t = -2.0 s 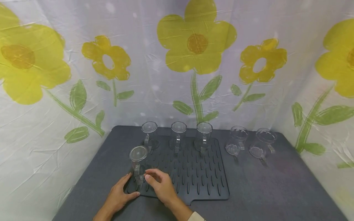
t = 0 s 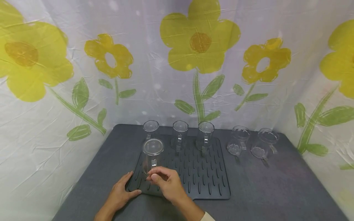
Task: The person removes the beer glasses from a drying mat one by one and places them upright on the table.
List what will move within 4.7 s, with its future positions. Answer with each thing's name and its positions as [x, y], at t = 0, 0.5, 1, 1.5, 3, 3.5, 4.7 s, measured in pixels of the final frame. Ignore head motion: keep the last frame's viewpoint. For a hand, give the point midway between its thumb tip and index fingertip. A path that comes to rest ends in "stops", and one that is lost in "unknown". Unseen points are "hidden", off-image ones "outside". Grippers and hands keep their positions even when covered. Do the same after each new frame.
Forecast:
clear beer glass with handle: [153, 158] [175, 156] [197, 157] [209, 157] [209, 160] [205, 164] [203, 161]
left hand: [134, 180] [134, 180] [135, 180] [134, 180] [166, 157] [182, 157] [181, 162]
right hand: [147, 174] [171, 176] [194, 179] [207, 176] [201, 184] [198, 187] [212, 175]

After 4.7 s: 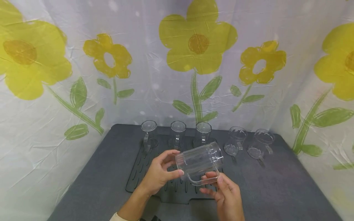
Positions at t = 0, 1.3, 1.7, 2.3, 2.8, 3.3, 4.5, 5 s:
clear beer glass with handle: [200, 161] [193, 158] [197, 156] [211, 151] [232, 139] [265, 129] [296, 129] [292, 139]
left hand: [178, 161] [185, 165] [183, 163] [162, 156] [142, 156] [133, 162] [134, 178] [134, 179]
right hand: [209, 175] [194, 170] [198, 172] [214, 168] [240, 157] [275, 147] [303, 141] [298, 147]

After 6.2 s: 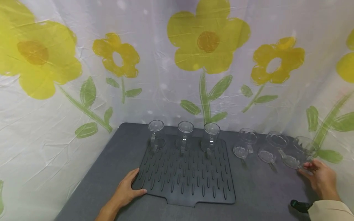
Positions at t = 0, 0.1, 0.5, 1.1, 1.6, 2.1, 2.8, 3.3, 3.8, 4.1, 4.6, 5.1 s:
right hand: [307, 160] [307, 160] [309, 158] [331, 150] [337, 143] [320, 142] [276, 138] [252, 137] [236, 137] [228, 137] [217, 139] [209, 142]

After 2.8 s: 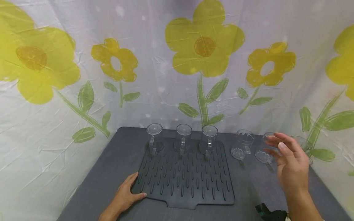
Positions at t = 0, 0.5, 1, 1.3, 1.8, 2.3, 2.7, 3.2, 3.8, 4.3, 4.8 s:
clear beer glass with handle: [208, 140] [208, 140] [208, 140] [208, 140] [208, 140] [208, 140] [208, 140] [209, 141] [212, 143] [216, 148] [222, 152]
right hand: [273, 138] [249, 137] [234, 138] [226, 139] [215, 141] [208, 144] [202, 145] [203, 148] [207, 154] [213, 164] [219, 170]

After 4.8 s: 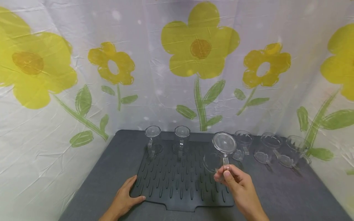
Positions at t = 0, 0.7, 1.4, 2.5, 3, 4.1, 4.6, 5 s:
clear beer glass with handle: [220, 153] [224, 153] [219, 159] [211, 164] [209, 165] [206, 160] [204, 160] [202, 162]
left hand: [138, 186] [138, 184] [146, 171] [187, 157] [188, 159] [186, 163] [189, 166] [193, 169]
right hand: [217, 171] [219, 172] [214, 179] [201, 188] [206, 185] [217, 173] [211, 175] [202, 178]

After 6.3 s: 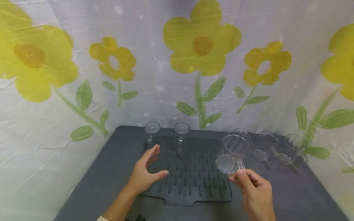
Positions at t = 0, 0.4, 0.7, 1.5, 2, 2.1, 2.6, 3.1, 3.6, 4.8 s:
clear beer glass with handle: [233, 153] [243, 156] [247, 159] [252, 166] [250, 170] stops
left hand: [160, 157] [146, 161] [143, 163] [137, 175] [138, 180] unknown
right hand: [233, 174] [242, 175] [246, 177] [251, 180] [249, 183] [249, 183] [248, 184] [249, 184] [252, 182] [268, 165]

